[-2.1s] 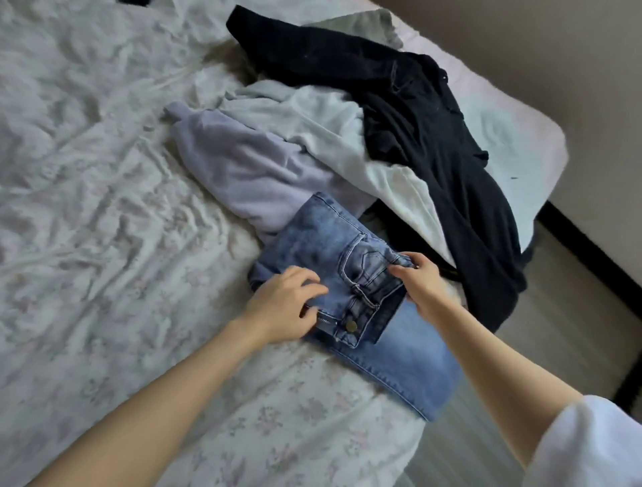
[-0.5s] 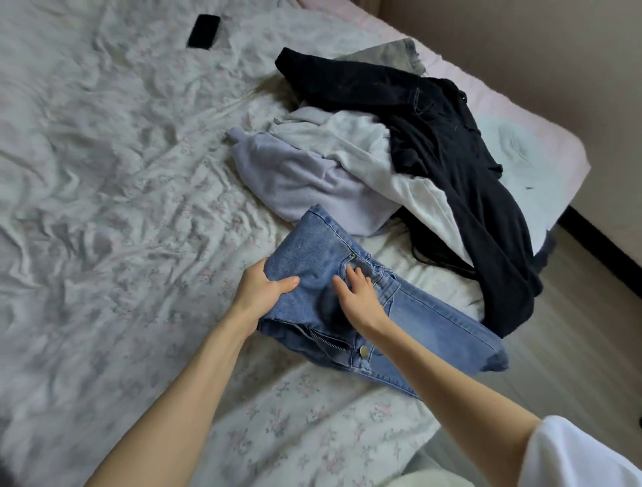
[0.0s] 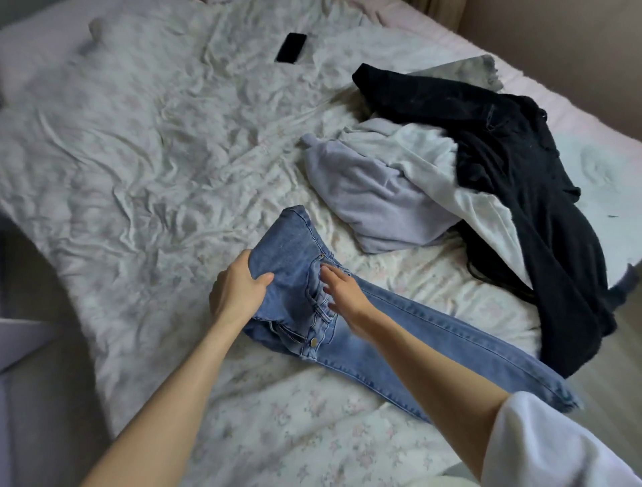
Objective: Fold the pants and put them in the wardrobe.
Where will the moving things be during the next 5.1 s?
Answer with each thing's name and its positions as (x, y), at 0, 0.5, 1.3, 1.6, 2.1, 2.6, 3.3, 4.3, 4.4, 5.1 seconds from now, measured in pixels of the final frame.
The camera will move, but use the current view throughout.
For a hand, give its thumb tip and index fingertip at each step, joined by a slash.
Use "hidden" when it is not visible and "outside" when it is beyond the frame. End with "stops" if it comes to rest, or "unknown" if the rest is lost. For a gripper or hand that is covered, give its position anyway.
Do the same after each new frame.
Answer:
blue jeans: (336, 321) (415, 338) (426, 363) (425, 364) (420, 360) (329, 334) (401, 350) (394, 352) (385, 345) (338, 422)
left hand: (270, 270)/(260, 257) (429, 380)/(419, 333) (370, 339)/(358, 331) (384, 345)/(369, 325) (384, 339)/(378, 320) (274, 303)/(251, 284) (403, 380)/(399, 345) (370, 340)/(340, 321) (361, 337)/(334, 320) (256, 430)/(115, 411)
right hand: (320, 267)/(317, 263) (418, 305)/(425, 303) (451, 369)/(474, 357) (447, 383)/(468, 350) (429, 362)/(441, 339) (341, 310)/(338, 300) (455, 352)/(459, 350) (438, 350)/(446, 345) (426, 342)/(435, 331) (410, 391)/(443, 276)

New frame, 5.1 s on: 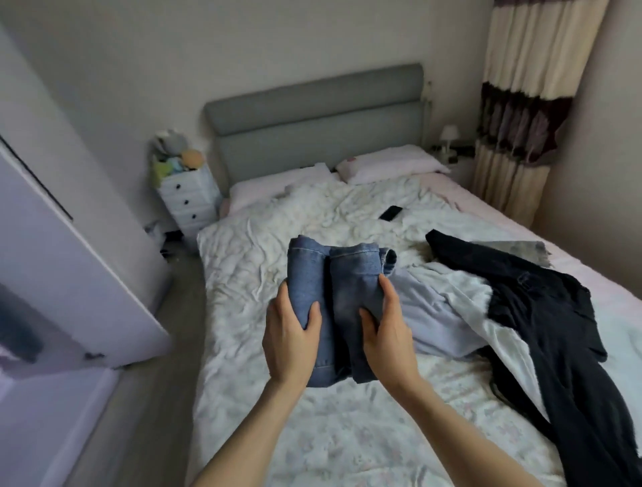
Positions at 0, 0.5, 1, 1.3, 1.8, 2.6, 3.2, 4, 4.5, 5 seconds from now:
blue jeans: (337, 309) outside outside outside outside outside outside outside outside outside
left hand: (313, 300)/(283, 279) outside unknown
right hand: (363, 307)/(379, 270) outside outside outside outside outside unknown

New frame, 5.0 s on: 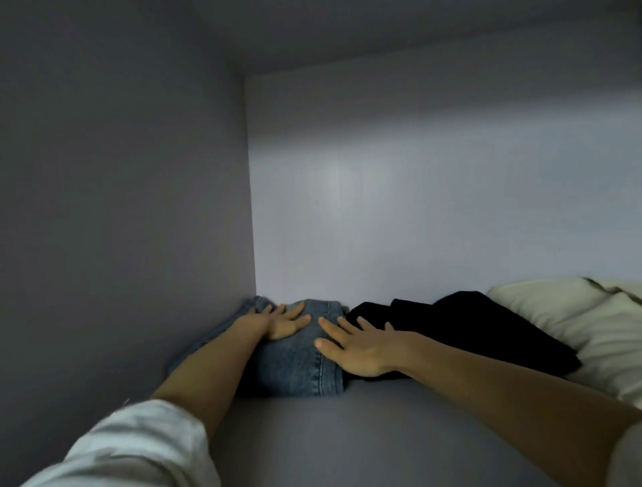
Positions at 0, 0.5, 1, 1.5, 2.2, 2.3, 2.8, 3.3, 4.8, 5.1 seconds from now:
blue jeans: (296, 349) (271, 370) (271, 370) hidden hidden hidden hidden hidden hidden hidden
left hand: (311, 319)/(301, 302) (281, 270)/(281, 240) outside unknown
right hand: (315, 341)/(318, 316) (336, 302)/(333, 285) unknown

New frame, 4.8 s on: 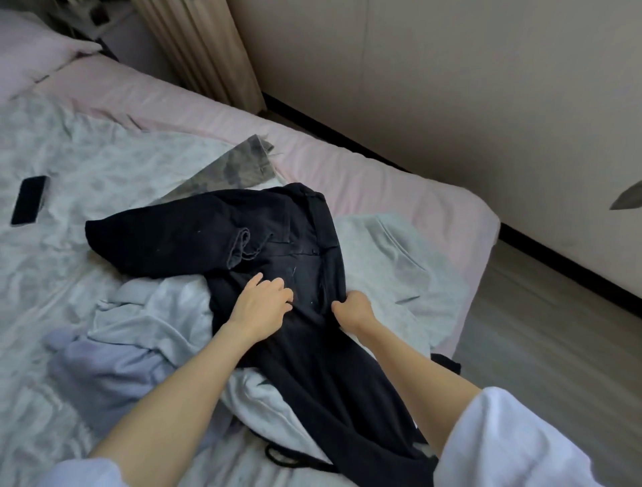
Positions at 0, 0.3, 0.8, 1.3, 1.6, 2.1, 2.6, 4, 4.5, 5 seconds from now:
black pants: (296, 296) (284, 313) (305, 461) outside hidden hidden hidden hidden hidden hidden
left hand: (292, 296)/(292, 290) (262, 336)/(256, 340) outside unknown
right hand: (338, 306)/(334, 310) (349, 316)/(343, 318) outside unknown

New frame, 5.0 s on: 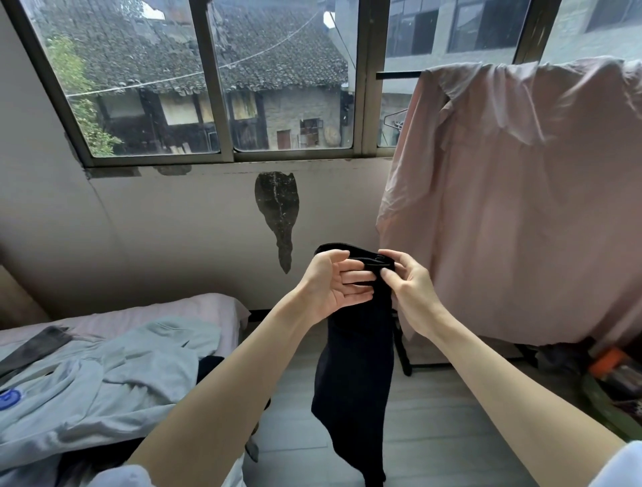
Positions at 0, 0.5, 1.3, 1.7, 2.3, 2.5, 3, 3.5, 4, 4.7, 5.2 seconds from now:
black pants: (356, 367) (372, 370) (248, 402) outside outside outside outside outside outside outside outside
left hand: (350, 257)/(368, 268) (351, 306)/(297, 263) (181, 373)/(181, 360) outside outside outside outside outside (92, 483)/(92, 473) outside outside
right hand: (381, 270)/(376, 251) (409, 261)/(394, 246) (241, 289)/(214, 258) outside outside outside (158, 473)/(157, 461) (217, 458)/(214, 461) (222, 442)/(224, 443) outside outside

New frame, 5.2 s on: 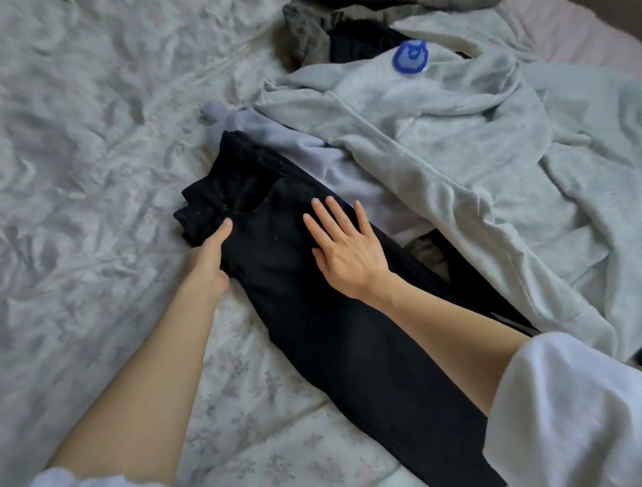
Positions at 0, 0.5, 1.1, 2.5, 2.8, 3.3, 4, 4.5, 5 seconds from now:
black pants: (331, 311) (290, 309) (268, 346) (290, 284) (281, 285) (371, 374) (383, 379) (395, 438) (174, 475)
left hand: (237, 219)/(236, 231) (168, 230)/(178, 225) (146, 250)/(154, 239) (190, 245)/(175, 241) (163, 245)/(152, 234) (269, 381)/(283, 354) (302, 336)/(272, 289) (334, 371)/(327, 310) (13, 414)/(2, 366)
right hand: (319, 249)/(311, 215) (281, 253)/(279, 214) (235, 291)/(236, 252) (241, 177)/(237, 167) (226, 175)/(223, 166) (401, 263)/(377, 256) (343, 363)/(328, 322) (312, 283)/(365, 281) (78, 324)/(93, 281)

